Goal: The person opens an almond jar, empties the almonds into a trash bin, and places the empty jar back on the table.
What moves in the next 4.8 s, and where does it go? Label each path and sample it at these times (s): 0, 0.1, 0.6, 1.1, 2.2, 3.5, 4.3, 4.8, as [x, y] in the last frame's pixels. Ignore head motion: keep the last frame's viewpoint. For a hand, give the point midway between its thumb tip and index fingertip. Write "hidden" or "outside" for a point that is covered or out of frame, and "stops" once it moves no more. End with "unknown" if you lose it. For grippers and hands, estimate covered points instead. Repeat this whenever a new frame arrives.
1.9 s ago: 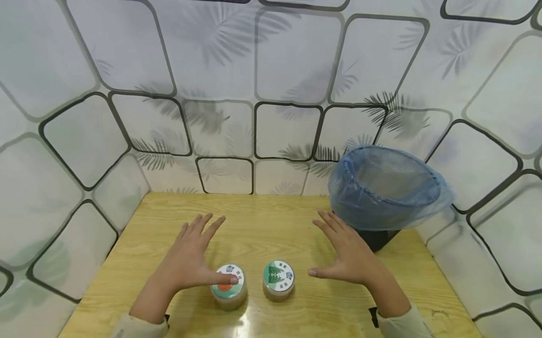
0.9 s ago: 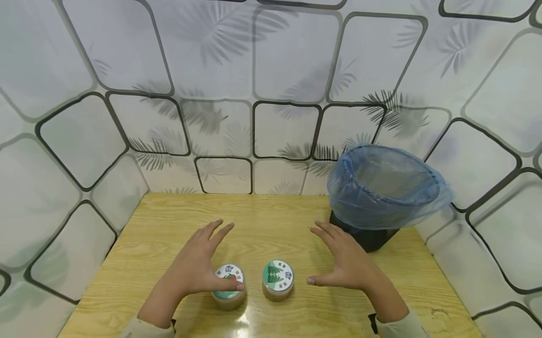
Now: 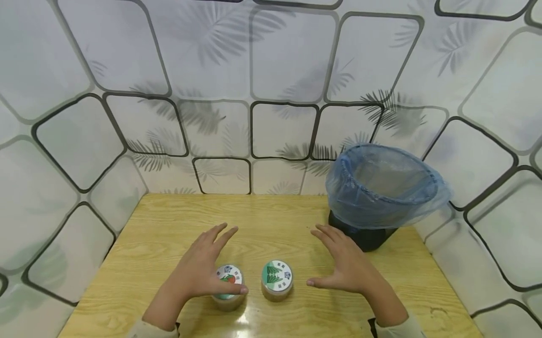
left hand: [242, 255] [245, 254] [256, 251] [257, 251] [265, 250] [275, 249] [279, 244] [285, 244]
right hand: [307, 253] [309, 252] [310, 247] [312, 247] [319, 242] [328, 232] [335, 229] [338, 229]

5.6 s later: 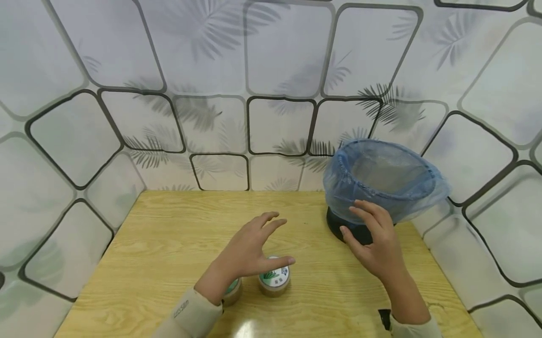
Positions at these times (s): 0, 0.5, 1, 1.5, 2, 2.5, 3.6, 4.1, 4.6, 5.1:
left hand: [290, 238] [290, 237] [289, 236] [291, 233] [299, 230] [307, 229] [321, 228] [329, 226] stops
right hand: [345, 218] [350, 215] [357, 212] [364, 209] [373, 205] [386, 202] [403, 194] [404, 191] [401, 186] [405, 182]

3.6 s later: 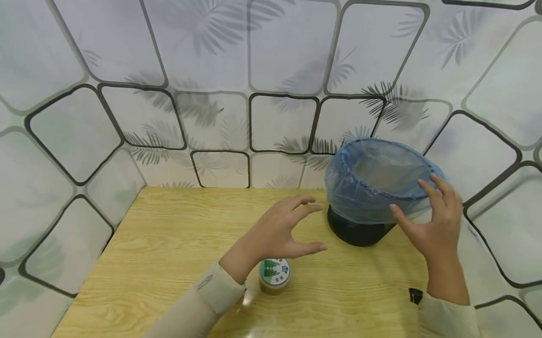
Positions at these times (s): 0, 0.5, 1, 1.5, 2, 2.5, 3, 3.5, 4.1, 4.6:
left hand: [324, 227] [331, 226] [335, 224] [334, 224] [339, 219] [347, 215] [349, 212] [360, 200] [382, 190] [387, 185]
right hand: [407, 194] [408, 191] [405, 186] [408, 182] [404, 183] [402, 184] [396, 185] stops

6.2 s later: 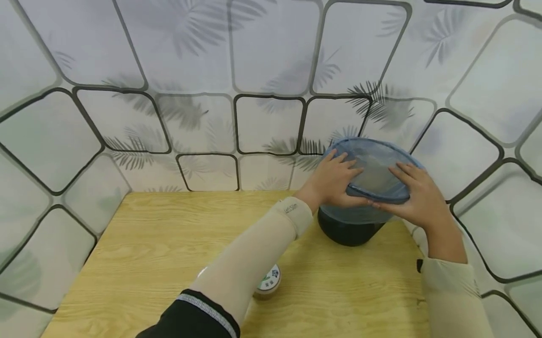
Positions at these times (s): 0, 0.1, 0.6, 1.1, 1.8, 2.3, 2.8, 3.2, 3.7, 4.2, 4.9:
black trash bin with blue liner: [364, 191] [364, 190] [356, 188] [337, 186] [316, 188] [306, 189] [292, 190] [279, 190] [269, 191] stops
left hand: [366, 185] [365, 185] [359, 183] [339, 181] [317, 183] [306, 184] [287, 184] [274, 184] [263, 185] stops
right hand: [382, 187] [382, 186] [375, 183] [355, 180] [333, 181] [322, 182] [303, 183] [290, 183] [279, 184] stops

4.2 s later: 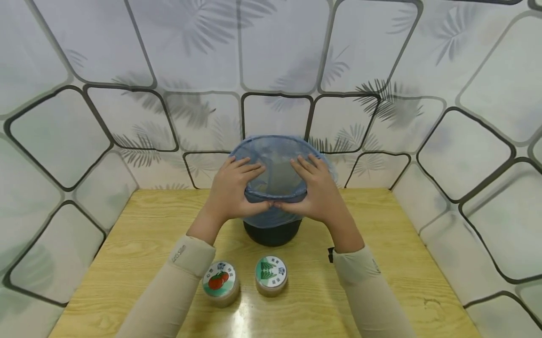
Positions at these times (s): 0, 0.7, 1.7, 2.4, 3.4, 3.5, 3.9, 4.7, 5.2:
left hand: [269, 185] [269, 181] [257, 181] [250, 195] [248, 209] [248, 211] [249, 219] [255, 228] [258, 232]
right hand: [284, 183] [284, 181] [299, 187] [309, 198] [315, 208] [315, 210] [314, 217] [305, 235] [295, 246]

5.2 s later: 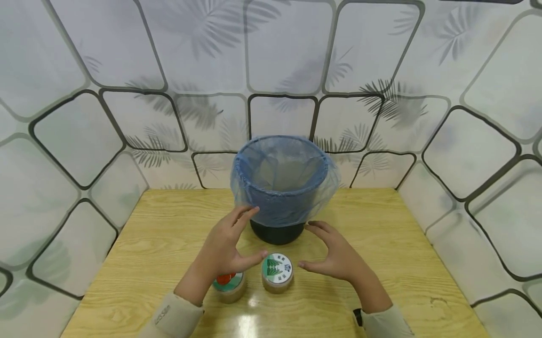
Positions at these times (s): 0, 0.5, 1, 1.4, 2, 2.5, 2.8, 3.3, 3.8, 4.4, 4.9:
left hand: [265, 229] [269, 238] [274, 248] [277, 255] [278, 262] [280, 267] [281, 271] stops
right hand: [301, 243] [296, 253] [292, 260] [290, 265] [287, 270] [284, 274] [283, 275] [280, 276] stops

